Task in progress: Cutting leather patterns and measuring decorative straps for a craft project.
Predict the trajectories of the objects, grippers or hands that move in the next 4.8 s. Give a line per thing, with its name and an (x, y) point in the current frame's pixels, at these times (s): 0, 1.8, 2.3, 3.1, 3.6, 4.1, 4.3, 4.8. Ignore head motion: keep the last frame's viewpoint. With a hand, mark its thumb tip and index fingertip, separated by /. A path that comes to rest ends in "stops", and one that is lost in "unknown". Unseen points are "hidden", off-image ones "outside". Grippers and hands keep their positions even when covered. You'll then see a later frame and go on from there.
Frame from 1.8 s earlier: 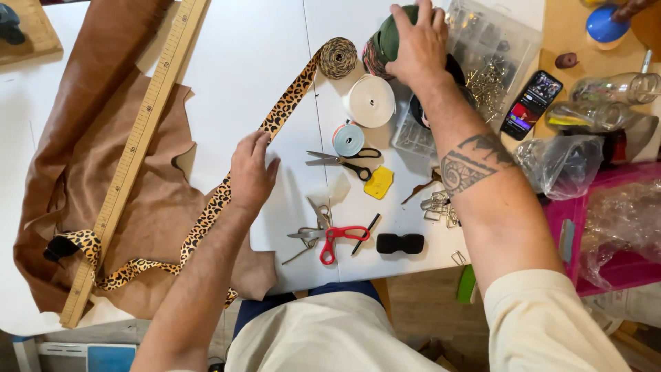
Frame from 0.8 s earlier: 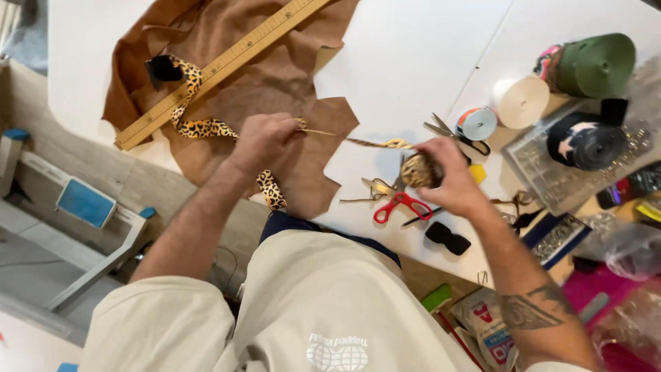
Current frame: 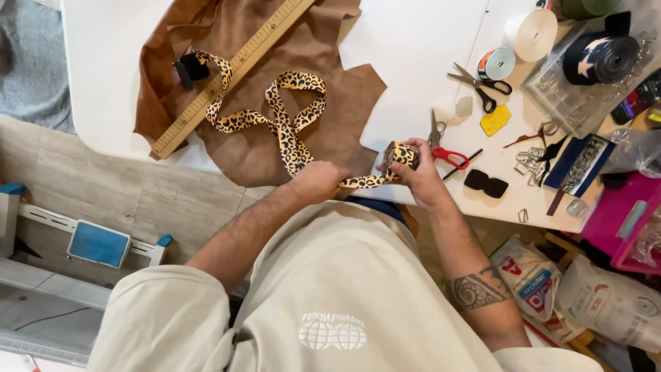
leopard-print strap roll: (401, 158) (593, 152) (623, 171) (455, 145) (420, 152) (420, 136) (415, 132) (403, 124)
red-handled scissors: (440, 149) (440, 149) (440, 149) (440, 149) (440, 149) (440, 149) (440, 149) (427, 150)
right hand: (386, 163)/(403, 140) (614, 150)/(603, 156) (575, 160)/(628, 153) (466, 158)/(484, 125) (428, 169)/(453, 124) (418, 148)/(411, 121) (410, 133)/(400, 110) (427, 169)/(448, 145)

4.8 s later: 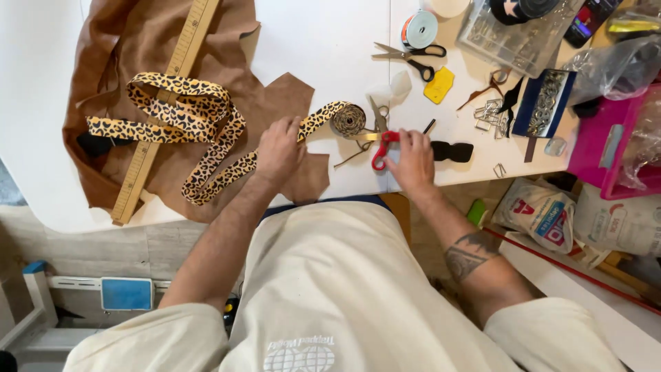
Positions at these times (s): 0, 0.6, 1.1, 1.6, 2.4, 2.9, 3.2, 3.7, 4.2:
leopard-print strap roll: (348, 120) (356, 121) (360, 110) (349, 112) (347, 112) (340, 114) (337, 115) stops
red-handled scissors: (383, 137) (391, 140) (402, 147) (387, 171) (359, 192) (333, 165) (317, 150) (308, 145) (310, 151)
left hand: (303, 151)/(298, 117) (342, 118)/(346, 108) (297, 182)/(296, 150) (322, 143)/(307, 126) (309, 133)/(306, 128) (306, 131)/(297, 118) (303, 132)/(295, 120) (301, 129)/(303, 129) (301, 129)/(304, 129)
right hand: (386, 157)/(400, 128) (390, 164)/(403, 139) (413, 169)/(422, 150) (391, 196)/(396, 170) (367, 216)/(365, 192) (341, 184)/(343, 168) (330, 168)/(334, 163) (327, 164)/(332, 164) (332, 170)/(340, 173)

